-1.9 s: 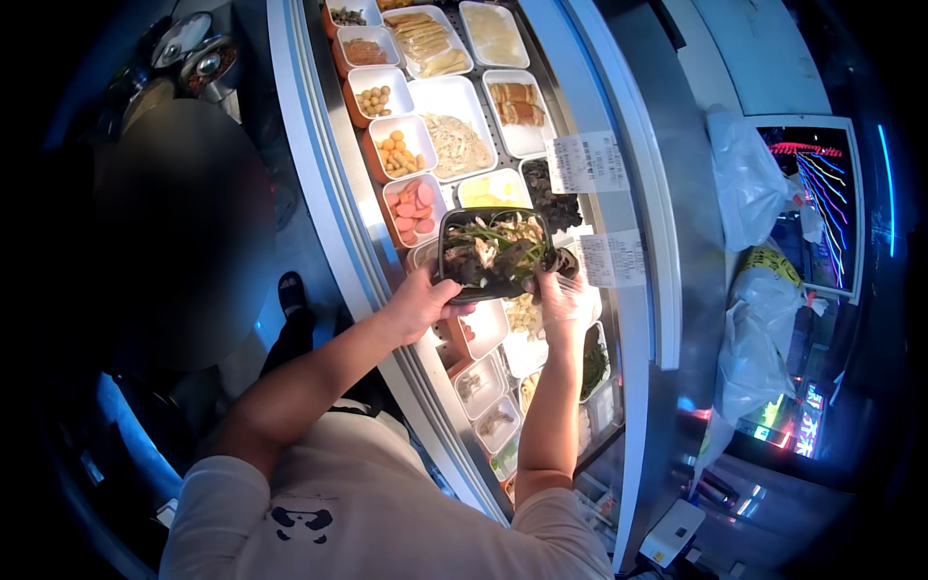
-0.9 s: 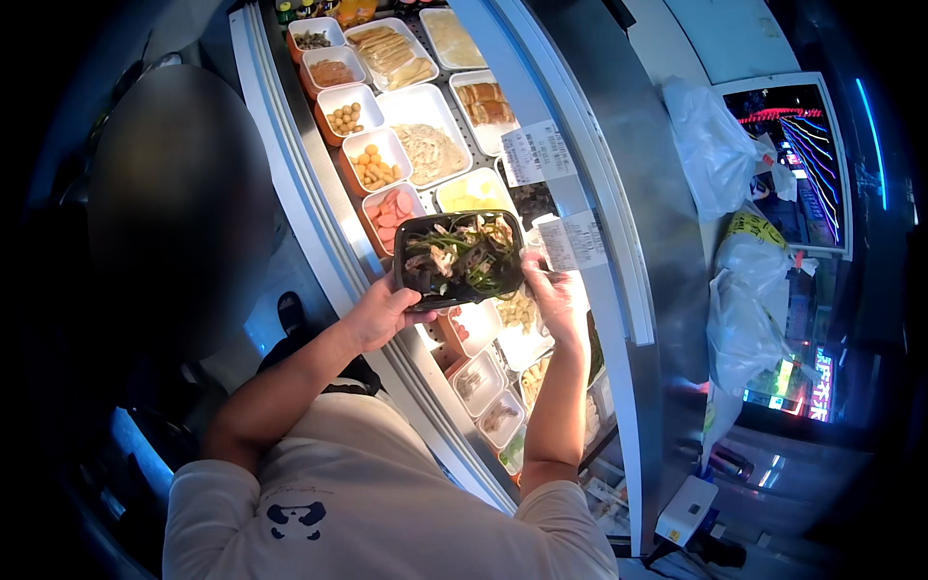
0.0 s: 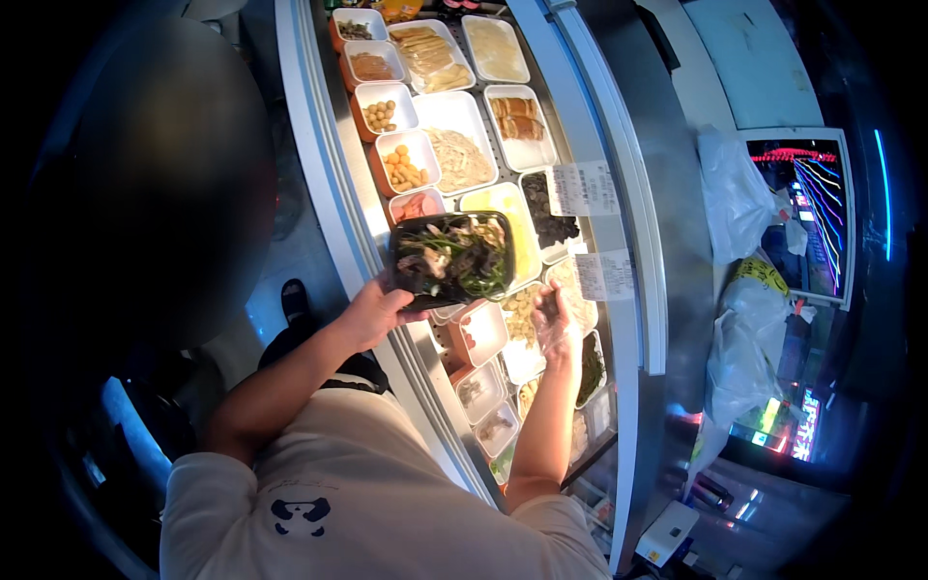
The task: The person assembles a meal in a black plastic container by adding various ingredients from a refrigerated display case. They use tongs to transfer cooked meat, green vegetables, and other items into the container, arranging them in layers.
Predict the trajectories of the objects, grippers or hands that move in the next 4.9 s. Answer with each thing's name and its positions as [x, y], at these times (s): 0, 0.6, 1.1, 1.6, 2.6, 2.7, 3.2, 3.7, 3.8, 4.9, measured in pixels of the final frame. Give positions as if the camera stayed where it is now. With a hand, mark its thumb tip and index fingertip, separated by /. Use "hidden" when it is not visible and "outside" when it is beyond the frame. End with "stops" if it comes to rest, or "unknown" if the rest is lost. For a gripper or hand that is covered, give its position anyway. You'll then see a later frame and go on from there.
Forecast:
black plastic container: [451, 260] [398, 282] [395, 285] [386, 317] [287, 372] [290, 378] [281, 362] [281, 353] [279, 350] [274, 349]
clump of black wood ear mushrooms: [550, 303] [568, 261] hidden hidden hidden hidden hidden hidden hidden hidden
left hand: [411, 294]/[422, 272] [364, 336]/[368, 309] [367, 341]/[371, 317] [358, 345]/[359, 316] [253, 409]/[263, 382] [251, 412]/[262, 387] [253, 395]/[267, 374] [249, 391]/[261, 368] [247, 390]/[260, 366] [240, 391]/[251, 369]
right hand: [559, 289]/[552, 282] [577, 250]/[573, 250] [584, 242]/[583, 238] [443, 294]/[450, 257] [247, 402]/[269, 339] [244, 399]/[265, 336] [262, 404]/[286, 337] [279, 413]/[298, 358] [278, 413]/[296, 359] [281, 425]/[294, 400]

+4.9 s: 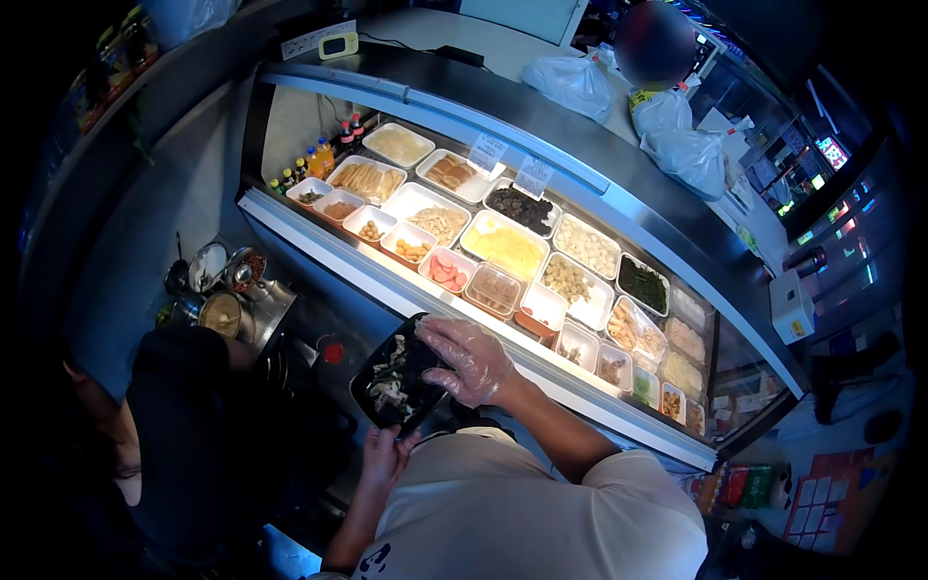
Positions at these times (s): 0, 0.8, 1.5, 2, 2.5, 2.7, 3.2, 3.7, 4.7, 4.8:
black plastic container: [405, 377] [443, 375] [514, 359] [547, 359] [558, 366] [563, 369] [570, 373] [587, 373] [595, 375] [597, 377]
handful of sliced green vegetables: hidden [644, 389] [644, 389] [644, 389] [644, 389] [644, 389] [641, 399] [645, 401] [664, 371] [648, 365]
left hand: [396, 426]/[395, 406] [417, 419]/[417, 405] [507, 404]/[508, 399] [539, 400]/[537, 391] [549, 406]/[544, 392] [553, 408]/[550, 396] [559, 408]/[556, 396] [571, 405]/[567, 390] [580, 406]/[578, 391] [581, 406]/[580, 391]
right hand: [430, 376]/[426, 330] [554, 413]/[556, 397] [645, 400]/[642, 397] [672, 424]/[674, 421] [637, 404]/[642, 387] [620, 411]/[627, 392] [633, 409]/[633, 400] [636, 408]/[635, 399] [655, 378]/[651, 372] [639, 372]/[634, 364]

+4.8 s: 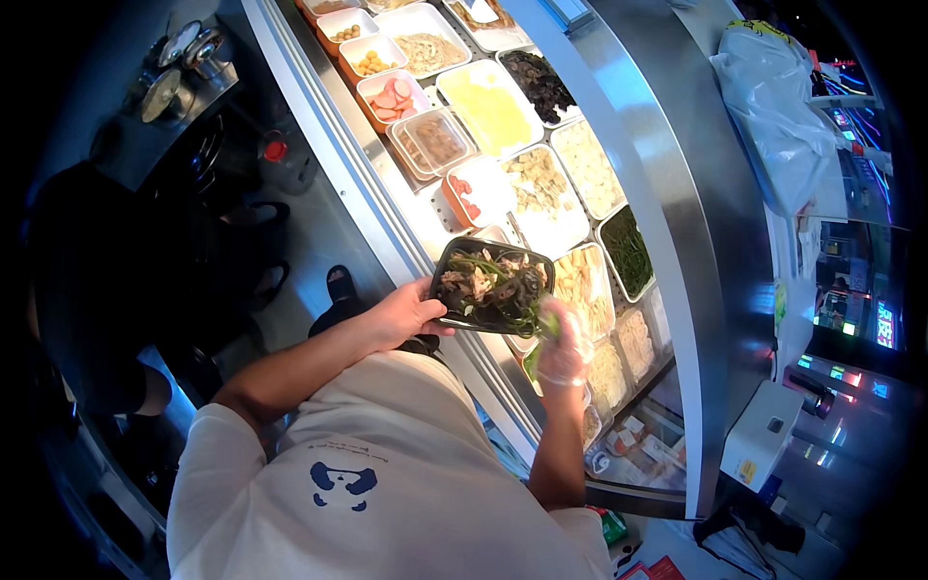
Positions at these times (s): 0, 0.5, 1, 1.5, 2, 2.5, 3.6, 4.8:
black plastic container: [492, 287] [487, 282] [497, 287] [492, 284] [488, 286] [468, 274] [301, 169] [283, 97]
handful of sliced green vegetables: [548, 322] [467, 278] [468, 279] [478, 285] [475, 290] [454, 279] [243, 156] [248, 73]
left hand: [444, 309]/[461, 290] [443, 307]/[461, 288] [451, 311]/[469, 289] [443, 310]/[461, 289] [440, 312]/[457, 291] [420, 305]/[434, 282] [273, 222]/[278, 199] [260, 133]/[265, 120]
right hand: [549, 322]/[546, 307] [501, 305]/[500, 260] [506, 298]/[496, 263] [533, 292]/[534, 265] [534, 291]/[535, 269] [574, 344]/[570, 343] [512, 252]/[526, 244] outside

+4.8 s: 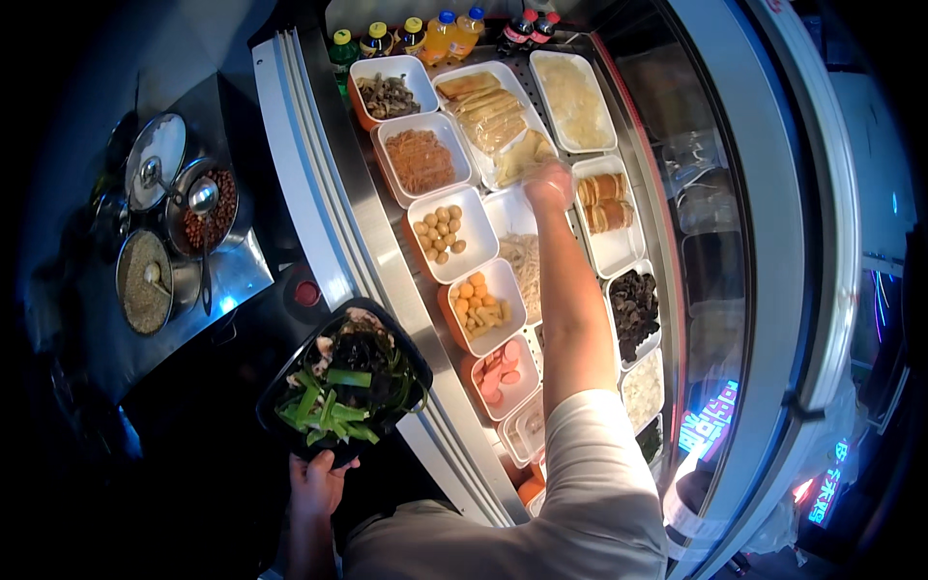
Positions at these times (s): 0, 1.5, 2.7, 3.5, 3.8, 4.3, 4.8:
black plastic container: [345, 383] [364, 315] [340, 338] [331, 532] [356, 557] outside [399, 570]
handful of sliced green vegetables: [328, 405] [344, 338] [326, 358] [322, 541] [342, 571] outside [372, 577]
folded yellow tofu skin sheets: [525, 157] [577, 97] [403, 210] outside outside outside outside
left hand: [328, 450]/[323, 420] [334, 387]/[329, 351] [323, 445]/[315, 412] [325, 565]/[312, 543] outside/[334, 575] outside [341, 538]/[336, 529]
right hand: [532, 166]/[543, 165] [579, 106]/[588, 103] [492, 187]/[474, 180] [404, 551]/[394, 534] [441, 564]/[435, 543] [478, 569]/[464, 562] [484, 572]/[473, 560]

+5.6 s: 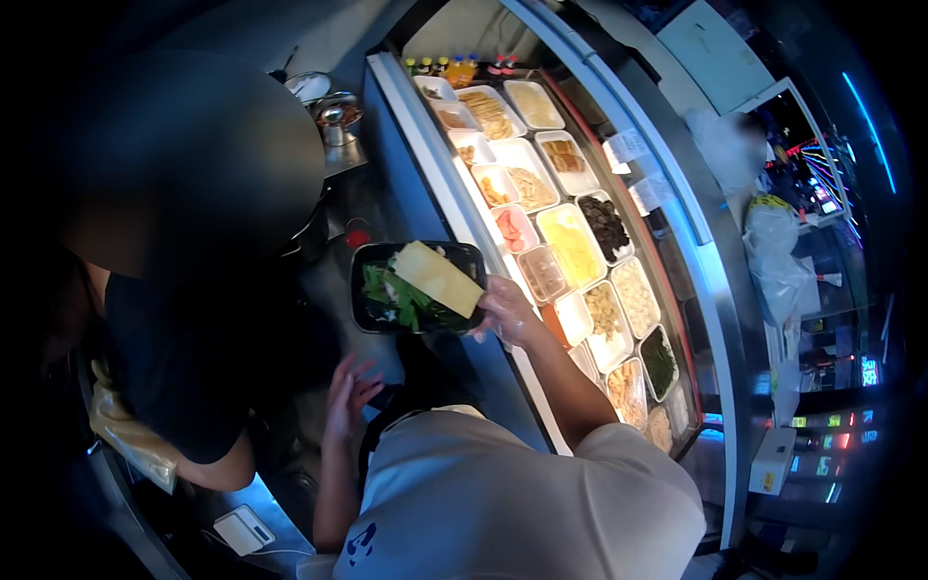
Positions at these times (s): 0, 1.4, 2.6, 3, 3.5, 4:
black plastic container: [418, 287] [461, 312] [439, 308] [451, 284] [454, 199] [458, 149]
handful of sliced green vegetables: [394, 294] [438, 324] [417, 320] [432, 299] [436, 209] [444, 154]
folded yellow tofu skin sheets: [438, 278] [475, 299] [449, 295] [462, 273] [463, 193] [470, 145]
left hand: [346, 379]/[353, 360] [396, 322]/[422, 314] [383, 321]/[410, 311] [400, 297]/[425, 288] [405, 200]/[426, 201] [417, 144]/[434, 148]
right hand: [478, 299]/[473, 298] [522, 314]/[523, 319] [536, 331]/[531, 336] [544, 273]/[548, 261] [523, 191]/[533, 178] [526, 193]/[530, 192]

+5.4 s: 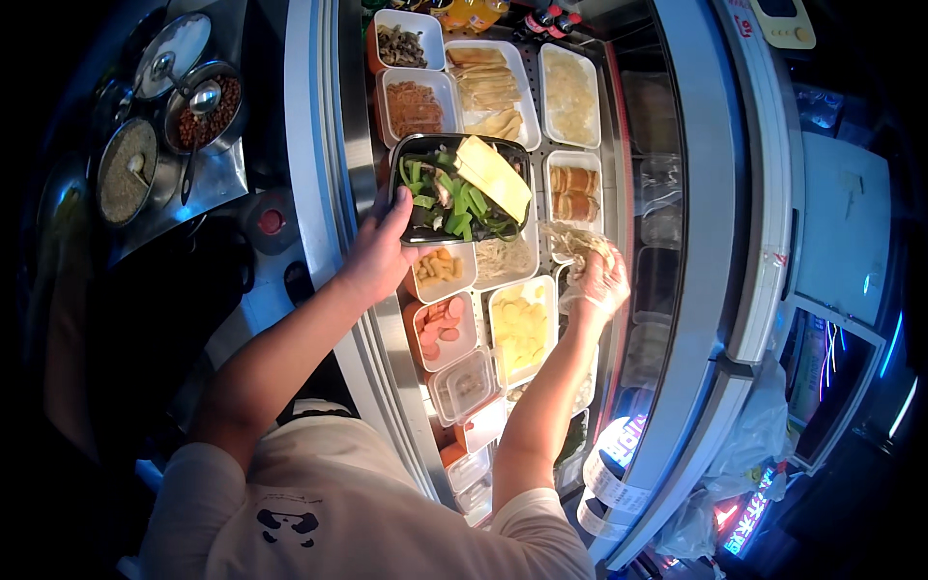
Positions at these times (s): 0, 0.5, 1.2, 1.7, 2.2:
black plastic container: [460, 190] [508, 212] [550, 209] [524, 211] [480, 169]
handful of sliced green vegetables: [447, 199] [486, 196] [519, 182] [493, 185] [440, 147]
folded yellow tofu skin sheets: [493, 177] [539, 198] [581, 201] [555, 201] [513, 154]
handful of pale shredded tofu strips: [574, 245] [513, 242] [540, 222] [512, 222] [468, 184]
left hand: [404, 188]/[422, 179] [453, 209]/[475, 205] [493, 194]/[520, 197] [469, 197]/[495, 197] [417, 164]/[445, 156]
right hand: [593, 250]/[603, 240] [539, 256]/[551, 233] [562, 264]/[574, 243] [570, 267]/[572, 260] [610, 271]/[611, 268]

